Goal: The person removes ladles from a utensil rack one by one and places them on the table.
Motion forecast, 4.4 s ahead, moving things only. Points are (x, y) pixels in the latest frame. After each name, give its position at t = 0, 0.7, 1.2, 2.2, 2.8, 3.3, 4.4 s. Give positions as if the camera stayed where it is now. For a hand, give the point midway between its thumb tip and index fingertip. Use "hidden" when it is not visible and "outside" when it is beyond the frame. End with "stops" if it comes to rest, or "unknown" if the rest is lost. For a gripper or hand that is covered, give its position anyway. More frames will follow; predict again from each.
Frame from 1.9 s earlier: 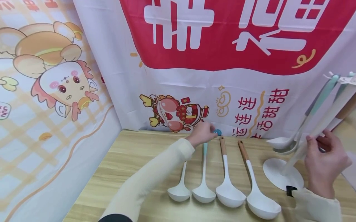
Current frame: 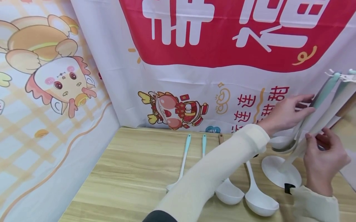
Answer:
white ladle with mint handle: (306, 117) (308, 118) (314, 114) (316, 107) (315, 107) (304, 114) (285, 131)
left hand: (311, 104) (312, 100) (320, 97) (322, 95) (322, 93) (315, 94) (293, 118)

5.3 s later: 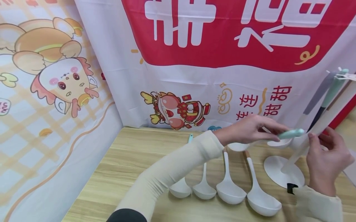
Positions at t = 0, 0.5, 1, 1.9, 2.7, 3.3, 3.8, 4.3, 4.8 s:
white ladle with mint handle: (270, 138) (223, 127) (189, 131) (164, 158) (164, 162) stops
left hand: (279, 137) (233, 107) (193, 101) (172, 133) (170, 142) stops

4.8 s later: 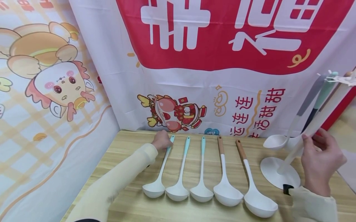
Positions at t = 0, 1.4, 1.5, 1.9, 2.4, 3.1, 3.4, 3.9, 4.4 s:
white ladle with gray handle: (297, 117) (297, 117) (297, 117) (299, 117) (300, 117) (307, 123) (308, 125) (313, 128) (313, 127)
left hand: (167, 145) (289, 107) (295, 102) (302, 98) (305, 99) (311, 108) (315, 110) (322, 112) (324, 107)

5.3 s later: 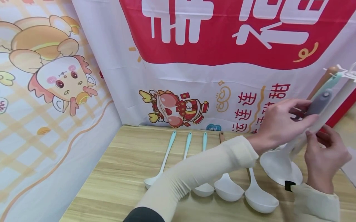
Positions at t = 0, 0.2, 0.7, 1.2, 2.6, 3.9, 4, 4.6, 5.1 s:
white ladle with gray handle: (300, 131) (285, 130) (236, 125) (203, 125) (140, 142) (144, 158) stops
left hand: (311, 110) (294, 110) (241, 101) (202, 101) (144, 114) (152, 135) (152, 137) (153, 141) (152, 142)

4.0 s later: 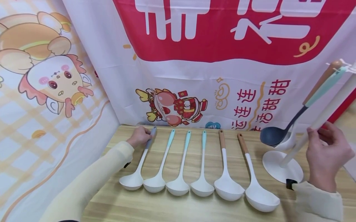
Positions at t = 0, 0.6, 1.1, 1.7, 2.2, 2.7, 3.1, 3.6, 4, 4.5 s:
left hand: (150, 136) (151, 141) (151, 142) (151, 142) (152, 141) (155, 118) (187, 114) (242, 111) (287, 106) (313, 97)

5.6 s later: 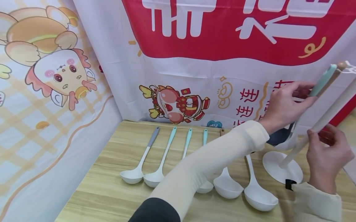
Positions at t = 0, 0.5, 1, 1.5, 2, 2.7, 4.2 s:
dark ladle with mint handle: (302, 108) (271, 109) (214, 108) (164, 103) (133, 118) (120, 135) (122, 150)
left hand: (311, 93) (276, 90) (215, 91) (161, 86) (132, 99) (127, 116) (132, 134)
right hand: (316, 123) (315, 124) (310, 132) stops

